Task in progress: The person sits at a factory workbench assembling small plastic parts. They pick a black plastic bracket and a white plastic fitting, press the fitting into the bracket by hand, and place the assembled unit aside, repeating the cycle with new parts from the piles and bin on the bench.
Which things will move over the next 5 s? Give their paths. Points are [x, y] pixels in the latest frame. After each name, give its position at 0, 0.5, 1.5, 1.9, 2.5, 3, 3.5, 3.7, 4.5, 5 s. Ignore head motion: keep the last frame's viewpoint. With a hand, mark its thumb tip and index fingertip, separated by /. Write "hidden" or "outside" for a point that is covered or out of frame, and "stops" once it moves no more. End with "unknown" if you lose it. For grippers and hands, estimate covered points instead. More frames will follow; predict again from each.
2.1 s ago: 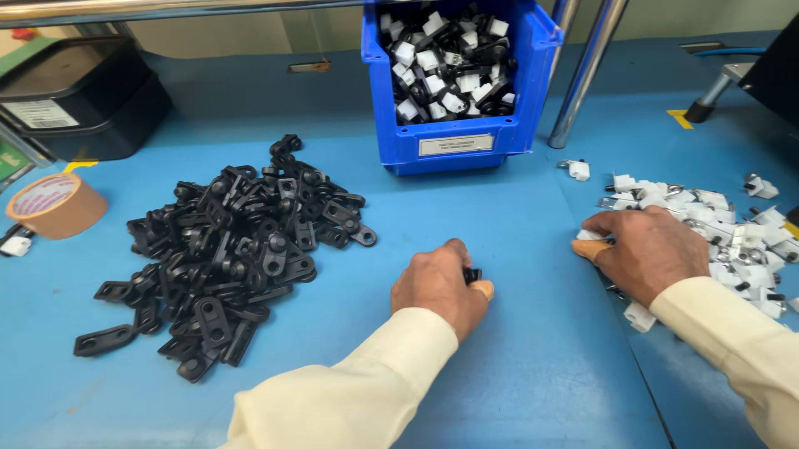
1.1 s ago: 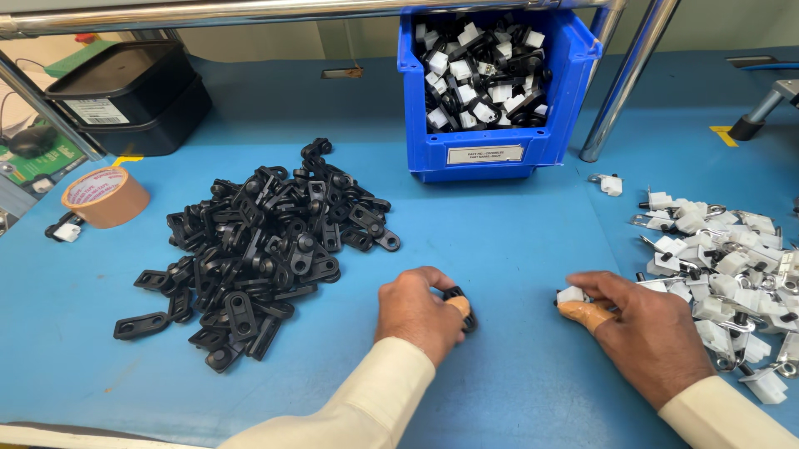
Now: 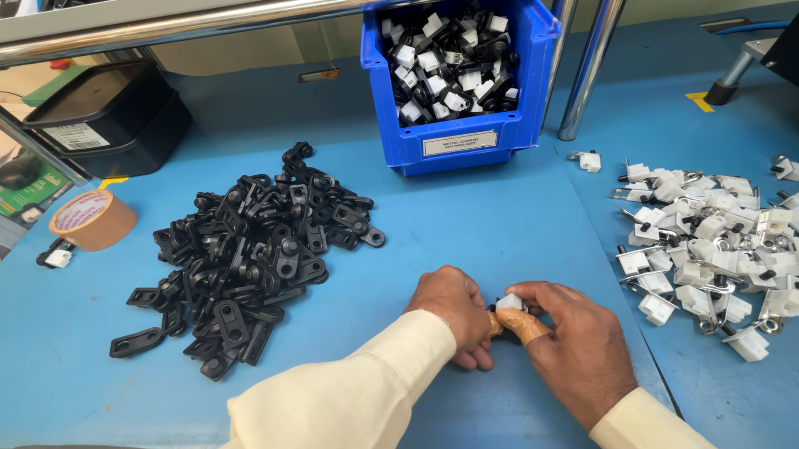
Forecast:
black plastic bracket: [498, 319] [410, 251] [584, 258] [571, 275] [493, 218] [464, 201] [491, 230] [532, 257] outside outside
white plastic fitting with metal plate: [508, 304] [411, 242] [578, 236] [579, 245] [497, 206] [494, 214] [491, 223] [529, 251] outside outside
left hand: [486, 320]/[484, 318] [372, 204]/[381, 210] [552, 255]/[571, 258] [548, 259]/[557, 266] [479, 217]/[478, 213] [466, 208]/[460, 206] [497, 235]/[478, 219] [537, 269]/[523, 241] outside outside
right hand: [520, 322]/[514, 286] [434, 250]/[411, 228] [586, 241]/[573, 227] [585, 255]/[564, 225] [499, 200]/[493, 201] [465, 187]/[470, 182] [511, 210]/[508, 226] [550, 248]/[546, 259] outside outside

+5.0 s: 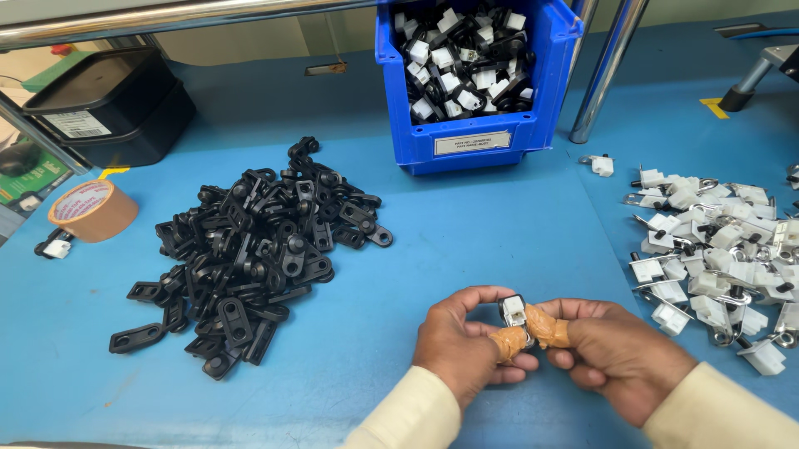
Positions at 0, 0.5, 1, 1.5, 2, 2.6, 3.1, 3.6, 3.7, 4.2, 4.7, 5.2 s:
black plastic bracket: [516, 321] [504, 364] [508, 388] [529, 371] [543, 355] [563, 335] [566, 318] [580, 329] [585, 336] [614, 358] [487, 163] hidden
white plastic fitting with metal plate: [513, 311] [500, 353] [510, 390] [534, 373] [546, 351] [563, 331] [567, 317] [580, 328] [586, 336] [609, 355] [478, 156] hidden
left hand: [512, 337]/[510, 299] [504, 384]/[494, 338] [515, 420]/[499, 378] [512, 394]/[524, 384] [543, 372]/[537, 366] [547, 356]/[550, 343] [556, 338]/[550, 327] [586, 340]/[567, 338] [583, 344]/[569, 342] [620, 395]/[587, 337] [471, 376]/[464, 354] [445, 284]/[438, 272]
right hand: [544, 327]/[527, 325] [541, 380]/[521, 369] [546, 396]/[531, 390] [567, 363]/[553, 379] [587, 360]/[562, 357] [585, 318]/[570, 333] [587, 296]/[577, 308] [609, 324]/[577, 309] [618, 348]/[595, 311] [638, 358]/[615, 338] [504, 165]/[508, 137] [649, 189]/[634, 176]

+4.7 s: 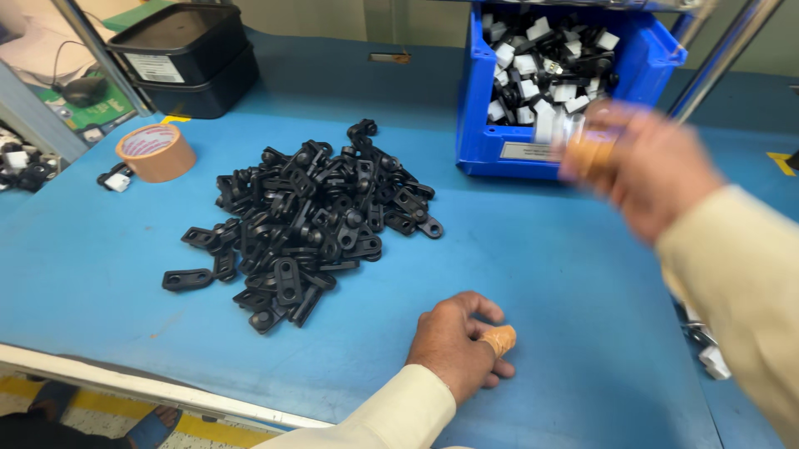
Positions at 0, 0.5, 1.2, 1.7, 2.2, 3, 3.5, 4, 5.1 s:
black plastic bracket: hidden hidden hidden [388, 238] [483, 324] [477, 329] [470, 339] [507, 338] [559, 360]
white plastic fitting with metal plate: [733, 203] [733, 203] hidden hidden [635, 319] [609, 302] [601, 303] [575, 325] [632, 388]
left hand: [504, 336]/[498, 316] [491, 247]/[484, 237] [357, 250]/[356, 230] [393, 255]/[390, 226] [484, 330]/[488, 302] [471, 328]/[465, 314] [456, 336]/[448, 328] [490, 334]/[483, 331] [550, 349]/[551, 355]
right hand: [579, 136]/[584, 113] [707, 198]/[692, 185] [623, 224]/[633, 204] [681, 271]/[693, 264] [615, 314]/[612, 285] [585, 299]/[587, 273] [583, 299]/[585, 272] [556, 318]/[562, 296] [586, 365]/[568, 338]

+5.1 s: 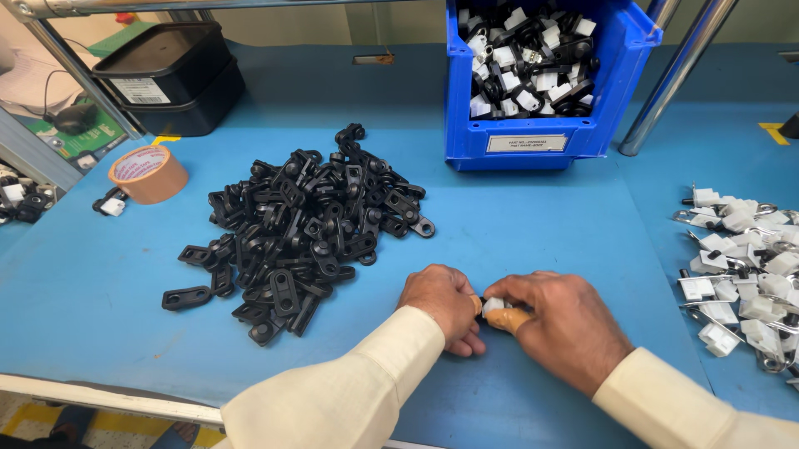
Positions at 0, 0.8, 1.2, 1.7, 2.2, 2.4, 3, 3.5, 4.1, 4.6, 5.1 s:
black plastic bracket: [483, 312] [502, 319] [474, 319] [467, 332] [465, 343] [470, 341] [477, 333] [479, 348] [496, 350] [498, 365] [511, 385]
white plastic fitting with metal plate: [493, 307] [494, 295] [479, 298] [473, 314] [467, 336] [473, 333] [475, 325] [477, 340] [495, 348] [496, 364] [517, 382]
left hand: [473, 301]/[476, 308] [476, 321]/[486, 325] [457, 321]/[476, 320] [468, 353]/[462, 343] [478, 351]/[455, 326] [471, 353]/[457, 324] [482, 347]/[473, 308] [485, 364]/[474, 328] [505, 370]/[494, 338] [513, 382]/[490, 353] [496, 419]/[499, 385]
right hand: [506, 313]/[488, 288] [503, 298]/[490, 288] [495, 312]/[480, 284] [476, 316]/[474, 309] [476, 329]/[467, 323] [490, 326]/[485, 324] [504, 316]/[502, 331] [503, 336]/[492, 341] [524, 356]/[514, 358] [529, 369]/[516, 367] [556, 348]/[534, 359]

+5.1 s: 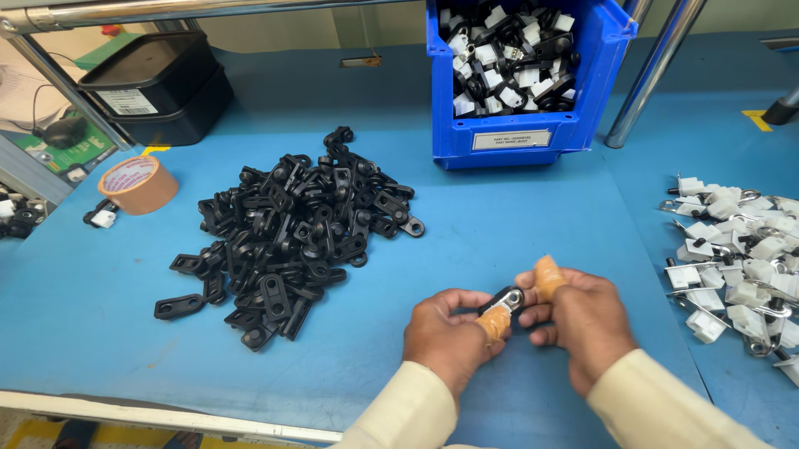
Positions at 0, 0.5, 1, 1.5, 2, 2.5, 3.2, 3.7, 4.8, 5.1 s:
black plastic bracket: [502, 304] [502, 301] [496, 290] [490, 297] [505, 300] [512, 296] [525, 302] [528, 314] hidden hidden
white plastic fitting with metal plate: [507, 302] [503, 298] [496, 284] [491, 293] [507, 298] [513, 293] [522, 298] [527, 307] hidden hidden
black plastic bracket: [411, 224] [411, 224] [411, 224] [411, 224] [411, 224] [411, 224] [411, 224] [411, 224] [411, 224] [408, 263]
white plastic fitting with metal plate: hidden hidden hidden [580, 196] [580, 196] [580, 196] [580, 196] [580, 196] [580, 196] [566, 216]
left hand: [489, 331]/[491, 306] [480, 340]/[491, 311] [485, 326]/[487, 303] [477, 326]/[481, 310] [503, 314]/[493, 310] [501, 312]/[500, 307] [526, 326]/[503, 294] [522, 336]/[507, 311] [387, 279]/[379, 244] [396, 290]/[403, 255]
right hand: [539, 270]/[521, 283] [531, 311]/[511, 300] [522, 300]/[507, 294] [522, 304]/[509, 294] [525, 269]/[514, 283] [542, 276]/[521, 282] [546, 300]/[535, 285] [545, 295]/[535, 295] [569, 295]/[551, 277] [560, 213]/[581, 198]

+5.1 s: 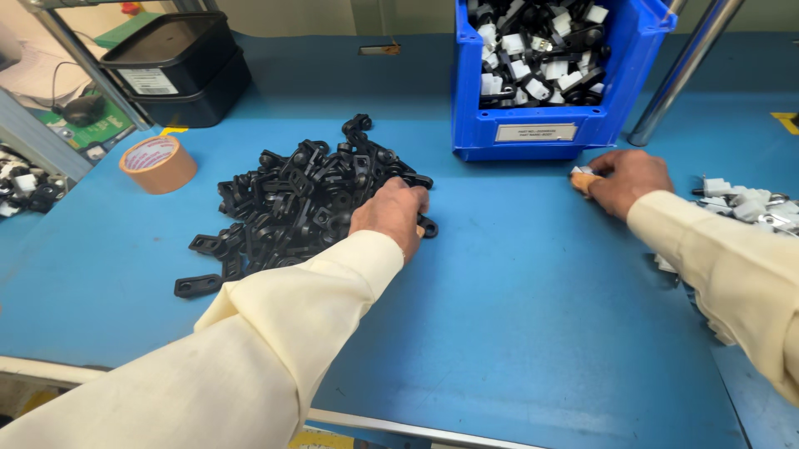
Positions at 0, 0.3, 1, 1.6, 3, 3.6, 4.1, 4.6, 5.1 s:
black plastic bracket: [424, 226] [430, 238] [473, 294] [528, 322] [536, 322] [554, 322] [544, 316] [530, 315] [523, 316]
white plastic fitting with metal plate: [581, 173] [548, 232] [537, 285] [579, 303] [579, 315] [588, 303] [569, 291] [559, 273] [556, 276]
left hand: [417, 236]/[424, 205] [424, 240]/[420, 205] [455, 299]/[448, 267] [525, 312]/[504, 305] [515, 317]/[526, 317] [538, 320]/[541, 325] [528, 309]/[520, 318] [511, 301]/[503, 305] [502, 286]/[504, 297]
right hand: [574, 178]/[594, 166] [560, 251]/[570, 235] [541, 305]/[550, 283] [572, 315]/[564, 290] [556, 319]/[545, 282] [562, 303]/[545, 287] [551, 296]/[538, 281] [544, 287]/[537, 271] [557, 299]/[525, 275]

